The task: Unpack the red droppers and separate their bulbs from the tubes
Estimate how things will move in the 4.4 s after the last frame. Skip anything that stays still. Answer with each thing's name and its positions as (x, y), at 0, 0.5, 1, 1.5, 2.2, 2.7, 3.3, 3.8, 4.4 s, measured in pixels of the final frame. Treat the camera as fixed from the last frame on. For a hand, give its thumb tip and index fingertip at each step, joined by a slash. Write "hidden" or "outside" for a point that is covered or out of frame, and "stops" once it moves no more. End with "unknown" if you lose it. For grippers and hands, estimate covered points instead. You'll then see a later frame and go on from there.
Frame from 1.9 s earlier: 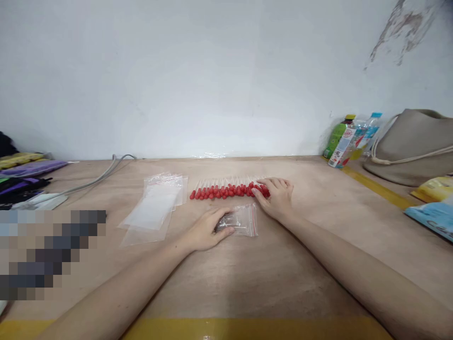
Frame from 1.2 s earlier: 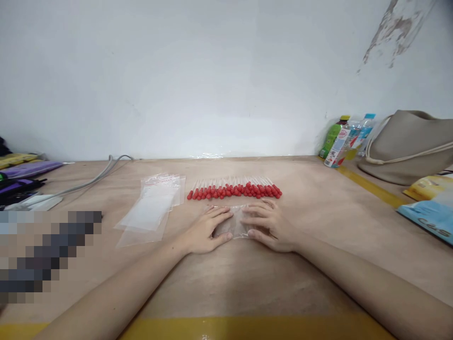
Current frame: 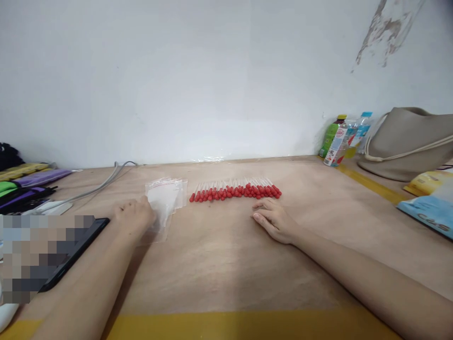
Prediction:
red dropper bulb: hidden hidden (249, 188) (246, 205) (218, 220) (222, 225) (225, 223) hidden hidden
clear dropper tube: hidden hidden hidden (239, 190) (232, 217) (233, 223) (232, 220) stops
left hand: (147, 206)/(144, 205) (223, 224)/(222, 213) (222, 223)/(224, 215) (223, 220)/(226, 216) (228, 220)/(225, 222) (232, 227)/(232, 224) (234, 223)/(236, 221) stops
right hand: (257, 216)/(254, 221) (258, 210)/(256, 209) (245, 187)/(247, 186) (246, 212)/(244, 207) (240, 226)/(235, 212) (239, 224)/(236, 225) (238, 223)/(237, 226) (238, 222)/(233, 223) (242, 223)/(236, 223)

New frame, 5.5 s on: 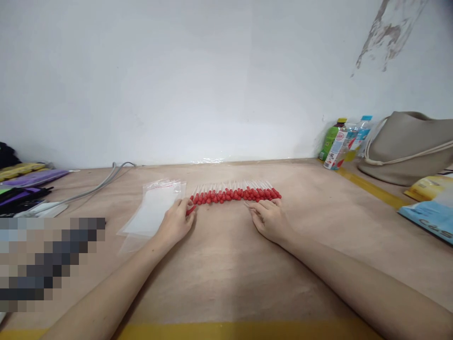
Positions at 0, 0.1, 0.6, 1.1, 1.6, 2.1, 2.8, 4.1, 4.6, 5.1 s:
clear dropper tube: (249, 205) (249, 205) (245, 212) stops
red dropper bulb: (191, 199) (191, 199) (191, 199) (201, 204) (213, 210) (226, 216) (225, 217) (216, 213) (172, 198) (185, 210)
clear dropper tube: (196, 189) (196, 189) (196, 189) (210, 196) (224, 203) (240, 211) (238, 217) (250, 204) (247, 210) (248, 212)
left hand: (194, 211)/(193, 206) (194, 211)/(192, 206) (196, 204)/(189, 204) (197, 194)/(191, 198) (195, 192)/(191, 198) (225, 217)/(221, 222) (227, 219)/(227, 215) (217, 216)/(221, 214) (178, 198)/(177, 196) (183, 202)/(183, 204)
right hand: (254, 210)/(248, 208) (254, 210)/(249, 209) (242, 224)/(243, 212) (242, 226)/(243, 211) (244, 231)/(238, 213) (247, 217)/(245, 197) (243, 219)/(241, 219) (259, 210)/(254, 205) (249, 212)/(246, 209) (242, 218)/(244, 210)

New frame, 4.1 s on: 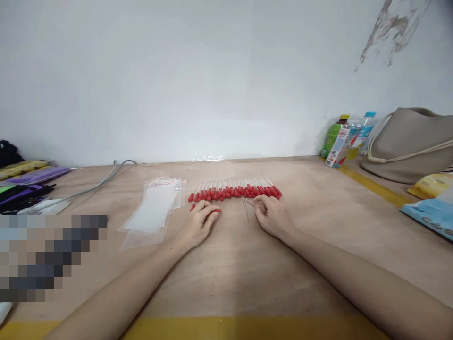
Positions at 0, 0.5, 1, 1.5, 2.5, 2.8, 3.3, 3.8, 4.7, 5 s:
red dropper bulb: (216, 211) (172, 196) (186, 208) stops
red dropper bulb: (191, 198) (191, 198) (191, 198) (193, 197) (223, 213) (225, 215) (231, 216) (222, 211) (206, 202) (181, 197)
clear dropper tube: (196, 187) (196, 187) (196, 187) (196, 187) (236, 213) (236, 216) (237, 216) (237, 218) (248, 204) (252, 203)
left hand: (217, 213)/(221, 212) (178, 195)/(178, 194) (183, 200)/(184, 201) (193, 194)/(187, 196) (225, 215)/(222, 216) (228, 218)/(228, 216) (232, 218)/(235, 214) (233, 220)/(232, 222) (206, 203)/(208, 204) (185, 197)/(184, 195)
right hand: (259, 207)/(254, 203) (249, 210)/(246, 207) (242, 215)/(244, 207) (253, 201)/(255, 211) (243, 217)/(235, 202) (241, 217)/(233, 213) (241, 219)/(233, 213) (244, 220)/(234, 218) (255, 208)/(250, 202) (262, 210)/(257, 206)

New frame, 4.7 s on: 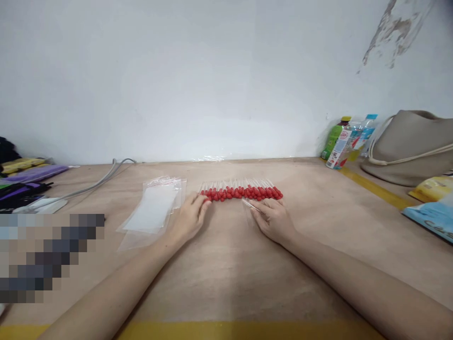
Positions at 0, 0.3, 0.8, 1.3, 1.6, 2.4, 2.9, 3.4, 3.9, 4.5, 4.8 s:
red dropper bulb: (207, 202) (181, 197) (184, 204) hidden hidden (186, 206) stops
red dropper bulb: (196, 198) (196, 198) (196, 198) (196, 197) (194, 187) (229, 214) (232, 218) (233, 220) (233, 220) (232, 221) (222, 216)
clear dropper tube: hidden (201, 187) (201, 187) (201, 187) (199, 174) (240, 215) (238, 218) (239, 219) (238, 219) (240, 220) (248, 211)
left hand: (206, 203)/(208, 204) (185, 197)/(184, 194) (188, 195)/(188, 197) (198, 194)/(192, 202) (196, 184)/(190, 189) (229, 217)/(226, 219) (235, 218)/(237, 215) (236, 219)/(239, 215) (234, 220)/(237, 220) (233, 222)/(236, 220) (223, 216)/(226, 214)
right hand: (256, 209)/(251, 203) (262, 211)/(257, 207) (253, 212)/(250, 208) (253, 211)/(250, 206) (255, 208)/(251, 204) (241, 218)/(236, 208) (242, 219)/(235, 210) (242, 220)/(233, 213) (243, 221)/(235, 218) (247, 222)/(237, 219) (253, 213)/(244, 208)

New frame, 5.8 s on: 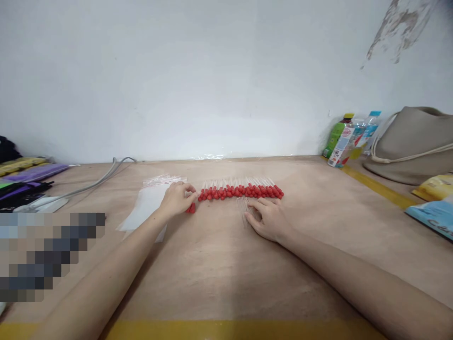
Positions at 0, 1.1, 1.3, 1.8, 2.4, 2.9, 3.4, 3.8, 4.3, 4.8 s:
red dropper bulb: hidden (226, 211) (229, 211) (234, 216) (234, 219) (234, 220) (223, 216) (177, 189) hidden hidden
clear dropper tube: hidden (240, 210) (242, 212) (240, 217) (239, 218) (239, 219) (248, 212) (254, 204) (251, 212) hidden
left hand: (199, 192)/(194, 194) (224, 212)/(223, 215) (225, 214)/(226, 213) (236, 218)/(238, 214) (236, 219)/(235, 220) (235, 220)/(234, 223) (223, 216)/(225, 218) (184, 189)/(184, 182) (198, 194)/(190, 193) (198, 192)/(191, 194)
right hand: (248, 212)/(248, 208) (252, 208)/(251, 193) (244, 216)/(240, 207) (242, 218)/(241, 212) (243, 221)/(235, 217) (245, 222)/(237, 220) (254, 212)/(247, 207) (259, 208)/(254, 206) (256, 208)/(249, 205) (254, 215)/(249, 205)

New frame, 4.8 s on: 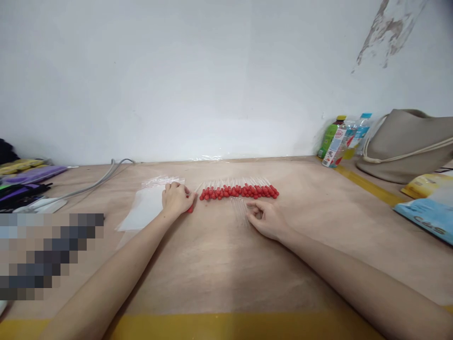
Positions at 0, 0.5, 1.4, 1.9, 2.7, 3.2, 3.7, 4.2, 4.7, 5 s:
red dropper bulb: (193, 196) (190, 184) (230, 217) (232, 219) (228, 223) (190, 186) (185, 198) (186, 200) (186, 202) hidden
clear dropper tube: (199, 187) (197, 169) (236, 217) (235, 218) (235, 221) (245, 200) (246, 206) hidden hidden hidden
dropper with red bulb: hidden hidden (203, 194) (203, 194) (203, 194) (203, 194) (203, 194) (203, 194) (200, 188) (220, 196)
left hand: (196, 193)/(189, 195) (192, 182)/(189, 186) (235, 220)/(236, 213) (233, 221)/(238, 218) (230, 226)/(231, 227) (191, 186)/(194, 188) (195, 196)/(190, 195) (201, 187)/(200, 193) (200, 183)/(198, 191) (212, 200)/(212, 201)
right hand: (250, 214)/(246, 205) (249, 206)/(248, 201) (239, 219)/(231, 212) (240, 221)/(234, 221) (244, 225)/(236, 222) (251, 207)/(246, 201) (249, 207)/(245, 207) (247, 203)/(246, 206) (248, 202)/(247, 205) (249, 201)/(248, 195)

